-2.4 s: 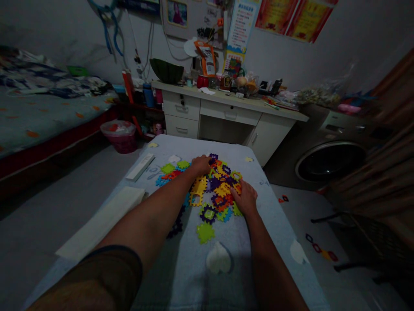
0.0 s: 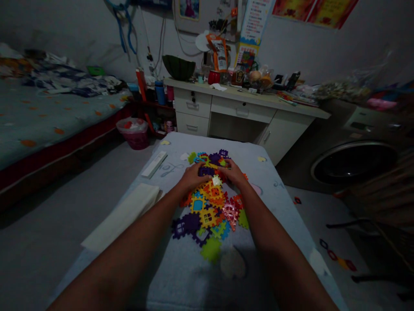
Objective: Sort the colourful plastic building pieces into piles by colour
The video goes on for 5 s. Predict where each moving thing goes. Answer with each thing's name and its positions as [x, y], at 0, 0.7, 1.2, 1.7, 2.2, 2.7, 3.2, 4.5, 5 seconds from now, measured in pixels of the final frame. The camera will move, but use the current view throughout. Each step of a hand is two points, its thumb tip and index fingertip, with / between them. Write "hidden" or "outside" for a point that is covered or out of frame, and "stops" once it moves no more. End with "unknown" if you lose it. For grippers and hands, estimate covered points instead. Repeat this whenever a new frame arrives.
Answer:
pile of colourful plastic building pieces: [210, 194] [211, 197] [211, 195] [210, 179] [208, 179] [206, 180] [207, 178] [208, 175] [210, 176]
lime green square piece: [211, 250] [211, 250] [211, 250] [211, 250] [211, 250] [206, 237] [214, 187] hidden hidden
left hand: [209, 177]/[204, 164] [201, 204]/[200, 176] [200, 231]/[200, 191] [211, 197]/[201, 168] [190, 195]/[194, 175] [183, 231]/[189, 223] [199, 206]/[201, 192] [198, 181]/[193, 170] [201, 186]/[192, 170]
right hand: [219, 168]/[223, 161] [231, 202]/[233, 178] [225, 226]/[226, 193] [216, 193]/[217, 181] [218, 206]/[217, 197] [212, 224]/[211, 220] [221, 184]/[217, 180] [221, 157]/[223, 163] [211, 157]/[215, 153]

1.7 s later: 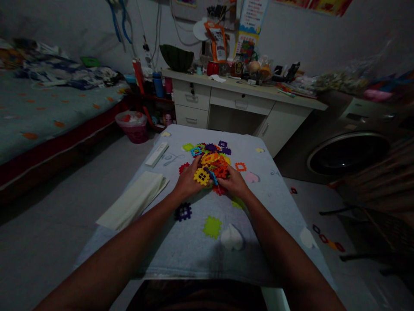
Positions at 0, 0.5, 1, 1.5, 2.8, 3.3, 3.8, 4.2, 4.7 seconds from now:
pile of colourful plastic building pieces: [211, 167] [208, 166] [207, 167] [208, 165] [209, 163] [210, 165] [209, 170] [204, 173] [204, 175]
lime green square piece: [213, 227] [213, 227] [210, 205] [217, 169] hidden hidden hidden hidden hidden
left hand: [211, 182]/[202, 156] [192, 181]/[195, 163] [186, 212]/[192, 206] [201, 191]/[202, 178] [200, 169]/[194, 159] [202, 174]/[194, 159] [193, 166]/[187, 156] [189, 162]/[182, 153] [196, 166]/[181, 152]
right hand: [216, 179]/[217, 168] [218, 190]/[217, 182] [213, 206]/[212, 203] [220, 171]/[217, 167] [221, 146]/[222, 152] [211, 147]/[215, 143] [207, 156]/[206, 155] [188, 148]/[190, 141] [194, 156]/[193, 154]

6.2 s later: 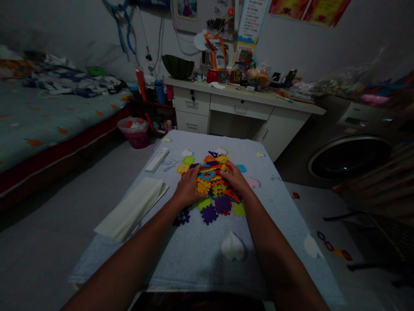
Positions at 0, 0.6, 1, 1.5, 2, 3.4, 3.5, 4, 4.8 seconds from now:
pile of colourful plastic building pieces: [212, 182] [210, 180] [208, 184] [207, 184] [208, 181] [207, 175] [208, 175] [210, 177] [206, 176]
left hand: [207, 195]/[201, 165] [216, 168]/[198, 151] [204, 171]/[205, 161] [184, 228]/[188, 191] [207, 210]/[204, 183] [194, 172]/[193, 167] [193, 171]/[193, 166] [195, 171]/[193, 167] [193, 168]/[191, 164]
right hand: [220, 172]/[224, 165] [223, 155]/[224, 151] [226, 187]/[231, 167] [227, 215]/[228, 184] [218, 198]/[220, 178] [217, 178]/[216, 162] [221, 187]/[221, 171] [234, 211]/[228, 199] [205, 148]/[206, 147]

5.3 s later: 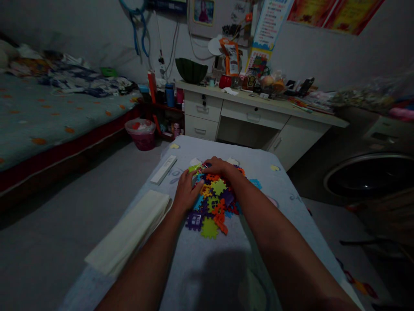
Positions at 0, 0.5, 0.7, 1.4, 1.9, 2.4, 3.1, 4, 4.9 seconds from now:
pile of colourful plastic building pieces: [213, 195] [218, 208] [219, 208] [219, 208] [219, 209] [218, 209] [214, 199] [221, 197] [218, 196]
left hand: [201, 181]/[198, 173] [204, 182]/[201, 174] [204, 183]/[203, 177] [204, 182]/[200, 176] [206, 184]/[204, 180] [199, 180]/[199, 177] stops
right hand: [202, 173]/[204, 165] [215, 174]/[210, 167] [234, 162]/[233, 160] [250, 170]/[243, 170] [245, 181]/[242, 175] [219, 288]/[219, 226] [207, 223]/[212, 193] [193, 223]/[191, 224] [244, 194]/[245, 185]

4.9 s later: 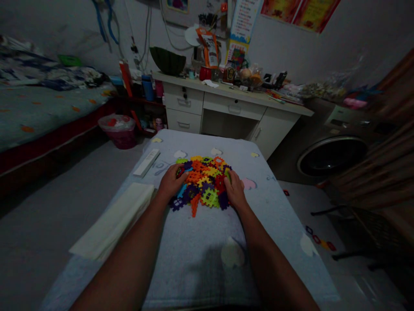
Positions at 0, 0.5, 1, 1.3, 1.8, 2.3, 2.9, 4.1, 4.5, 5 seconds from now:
small yellow plastic piece: hidden hidden hidden hidden hidden hidden [222, 169] [222, 173] [233, 164] [244, 153]
left hand: [188, 173]/[186, 167] [187, 171]/[183, 164] [186, 171]/[183, 165] [184, 169]/[182, 164] [186, 170]/[183, 165] [180, 166]/[178, 164] [183, 168]/[182, 167] stops
right hand: [226, 178]/[227, 171] [234, 170]/[227, 168] [225, 160]/[218, 160] [231, 161]/[227, 160] [229, 161]/[224, 160] [226, 169]/[224, 168] [227, 171]/[224, 168] [224, 179]/[225, 175] [232, 168]/[234, 163] [244, 157]/[245, 155]

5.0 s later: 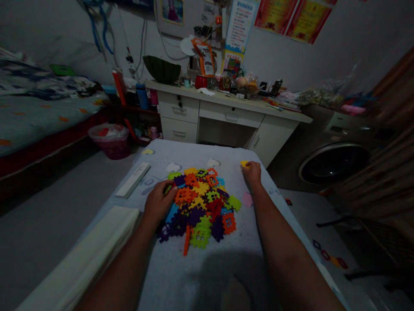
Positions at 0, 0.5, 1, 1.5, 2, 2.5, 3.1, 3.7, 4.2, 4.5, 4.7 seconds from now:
orange square frame piece: [212, 173] [212, 173] [212, 173] [212, 173] [212, 173] [214, 173] [245, 178] [247, 177] hidden hidden hidden
right hand: [243, 168]/[244, 166] [244, 172]/[242, 168] [243, 172]/[240, 167] [242, 172]/[239, 170] [239, 172]/[237, 168] [216, 182]/[209, 175] [248, 176]/[246, 174] [244, 183]/[246, 175] [233, 182]/[233, 179] [225, 192]/[227, 190] [224, 197]/[224, 193]

